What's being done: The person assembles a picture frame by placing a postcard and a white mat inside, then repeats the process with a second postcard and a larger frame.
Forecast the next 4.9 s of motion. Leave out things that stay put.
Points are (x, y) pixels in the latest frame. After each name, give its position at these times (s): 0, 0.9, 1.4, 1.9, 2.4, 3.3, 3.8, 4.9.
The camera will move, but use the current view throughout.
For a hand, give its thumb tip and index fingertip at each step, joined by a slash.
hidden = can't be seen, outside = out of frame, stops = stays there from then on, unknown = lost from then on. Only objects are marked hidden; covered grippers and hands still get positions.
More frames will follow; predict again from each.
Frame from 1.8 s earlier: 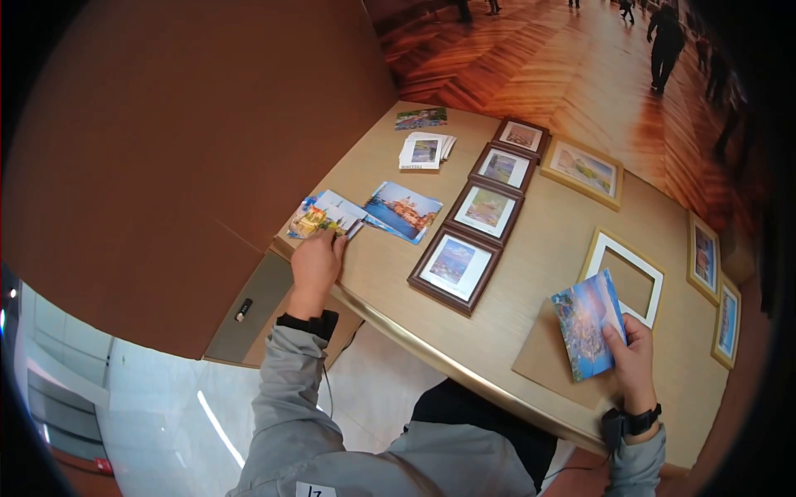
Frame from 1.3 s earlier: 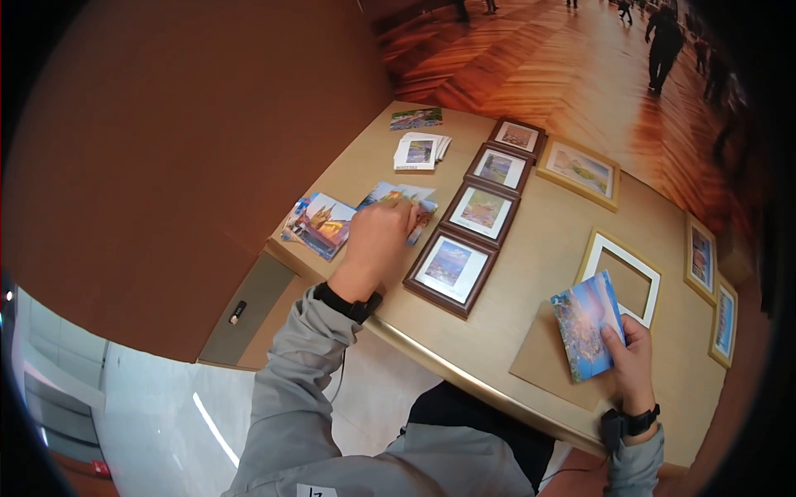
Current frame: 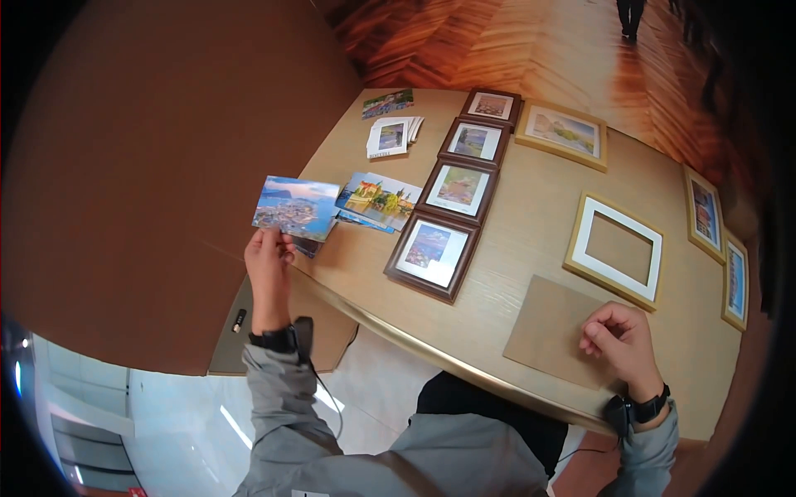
blue harbor town postcard: (296, 207) (292, 223) stops
riverside towers and trees postcard: (379, 199) (379, 199) (379, 199) (382, 203) (375, 197) (608, 262) (619, 241) (654, 233)
light wooden frame with white mat: (617, 248) (617, 248) (617, 248) (617, 248) (617, 248) (617, 248) (617, 248) (603, 268)
left hand: (275, 225)/(280, 233) (326, 232)/(317, 205) (353, 231)/(345, 187) (375, 227)/(386, 197) (371, 222)/(376, 206) (583, 273)/(609, 260) (611, 250)/(608, 228) (571, 240)/(566, 218)
right hand: (587, 325)/(587, 332) (589, 320)/(589, 328) (588, 320)/(586, 326) (592, 322)/(590, 329) (590, 321)/(589, 331) (651, 287)/(619, 296) (648, 280)/(640, 278) (680, 257)/(668, 247)

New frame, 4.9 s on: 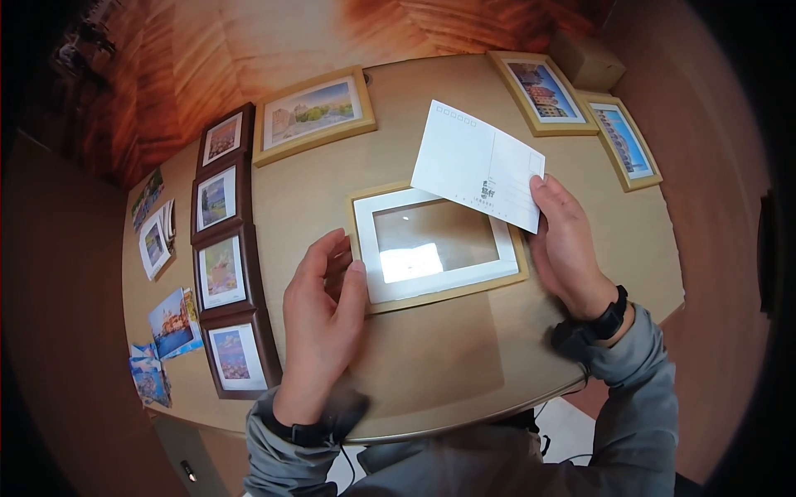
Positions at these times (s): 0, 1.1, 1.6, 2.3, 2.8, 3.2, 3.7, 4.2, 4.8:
riverside towers and trees postcard: (480, 168) (596, 104) (694, 124) (550, 133) (465, 218) (440, 269) (428, 282) stops
brown backing board with stand: (429, 358) (464, 368) (586, 232) (585, 209) stops
light wooden frame with white mat: (435, 244) (442, 246) (442, 246) (435, 240) (433, 285) (427, 287) stops
left hand: (357, 265)/(341, 234) (393, 397)/(362, 379) (562, 271)/(549, 269) (426, 310)/(350, 194) (419, 345)/(340, 235) (331, 282)/(316, 245) (345, 300)/(353, 263) (345, 309)/(361, 273) (340, 302)/(351, 265)
right hand: (536, 176)/(511, 172) (626, 138)/(610, 135) (702, 164)/(691, 153) (610, 157)/(588, 151) (524, 208)/(506, 217) (492, 248)/(495, 266) (475, 264)/(480, 278) (477, 269)/(484, 283) (499, 262)/(506, 247)

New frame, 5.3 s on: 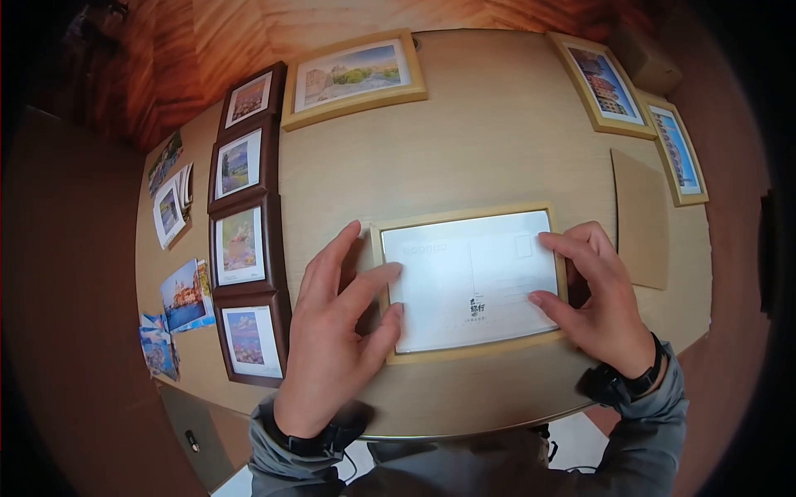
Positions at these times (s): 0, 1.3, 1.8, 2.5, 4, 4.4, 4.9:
left hand: (386, 308)/(392, 268) (388, 310)/(402, 283) (387, 309)/(401, 280) (381, 307)/(398, 276) (418, 343)/(399, 251) (418, 343)/(399, 251) (416, 323)/(397, 250)
right hand: (540, 296)/(544, 240) (556, 269)/(546, 244) (555, 271)/(545, 243) (561, 267)/(551, 236) (545, 320)/(549, 232) stops

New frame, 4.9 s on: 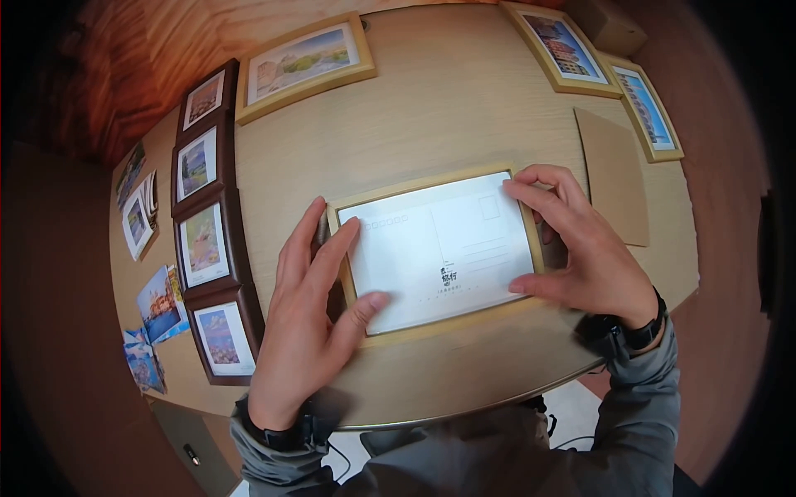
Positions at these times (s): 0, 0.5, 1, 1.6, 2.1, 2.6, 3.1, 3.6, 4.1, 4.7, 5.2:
brown backing board with stand: (612, 175) (612, 175) (612, 175) (612, 175) (612, 175) (612, 175) (612, 175) (652, 167) (606, 120) (448, 244) (460, 227)
left hand: (383, 301)/(354, 227) (363, 259)/(356, 216) (371, 268)/(359, 221) (372, 271)/(362, 224) (372, 268)/(362, 222) (370, 269)/(361, 223) (355, 270)/(334, 201) (321, 276)/(300, 220) (350, 281)/(341, 226) (313, 277)/(324, 249) (281, 258)/(290, 247)
right hand: (519, 283)/(510, 192) (516, 209)/(498, 184) (518, 206)/(498, 190) (518, 209)/(499, 192) (518, 209)/(500, 194) (517, 209)/(501, 193) (590, 162)/(605, 128) (655, 171)/(653, 147) (659, 153)/(642, 125) (586, 189)/(523, 188) (552, 216)/(560, 236)

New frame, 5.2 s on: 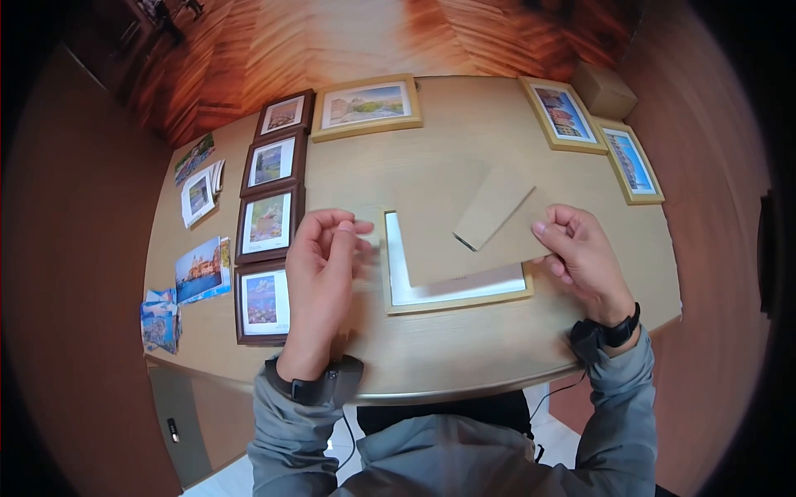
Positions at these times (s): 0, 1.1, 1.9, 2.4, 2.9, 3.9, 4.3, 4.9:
riverside towers and trees postcard: (454, 285) hidden hidden hidden hidden (481, 242) (505, 284) (502, 352)
brown backing board with stand: (470, 226) (457, 252) (456, 245) (459, 224) (468, 219) hidden hidden hidden
light wooden frame with white mat: (455, 267) (455, 267) (456, 246) (454, 217) (449, 203) (470, 242) (492, 284) (486, 352)
left hand: (351, 225)/(357, 221) (393, 261)/(377, 238) (404, 262)/(383, 227) (397, 249)/(381, 212) (373, 242)/(350, 214) (331, 211)/(374, 214) (405, 251)/(435, 268) (442, 290)/(462, 291)
right hand: (532, 222)/(538, 237) (514, 253)/(537, 254) (510, 248)/(534, 251) (522, 230)/(537, 221) (565, 199)/(539, 226) (551, 226)/(533, 224) (543, 198)/(521, 206) (490, 259)/(481, 263)

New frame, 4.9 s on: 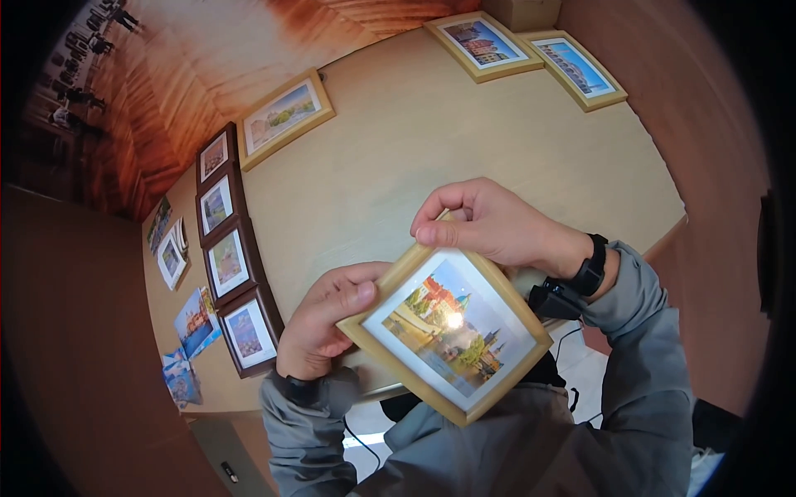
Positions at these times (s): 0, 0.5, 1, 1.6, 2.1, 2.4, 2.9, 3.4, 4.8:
riverside towers and trees postcard: (448, 333) (396, 223) (355, 186) (362, 185) (416, 148) (422, 123) (419, 122) (418, 127) (389, 96)
light wooden frame with white mat: (448, 329) (397, 223) (355, 185) (363, 185) (416, 148) (422, 123) (419, 122) (419, 127) (389, 96)
left hand: (366, 283)/(406, 272) (295, 245)/(325, 216) (280, 242)/(295, 208) (289, 232)/(317, 208) (317, 235)/(340, 221) (328, 239)/(344, 224) (329, 240)/(344, 225) (328, 241)/(343, 224) (338, 242)/(349, 228)
right hand: (417, 231)/(416, 236) (491, 112)/(449, 159) (459, 158)/(429, 164) (457, 156)/(434, 167) (491, 119)/(475, 133) (491, 103)/(478, 114) (487, 100)/(476, 112) (484, 114)/(496, 111) (422, 122)/(448, 92)

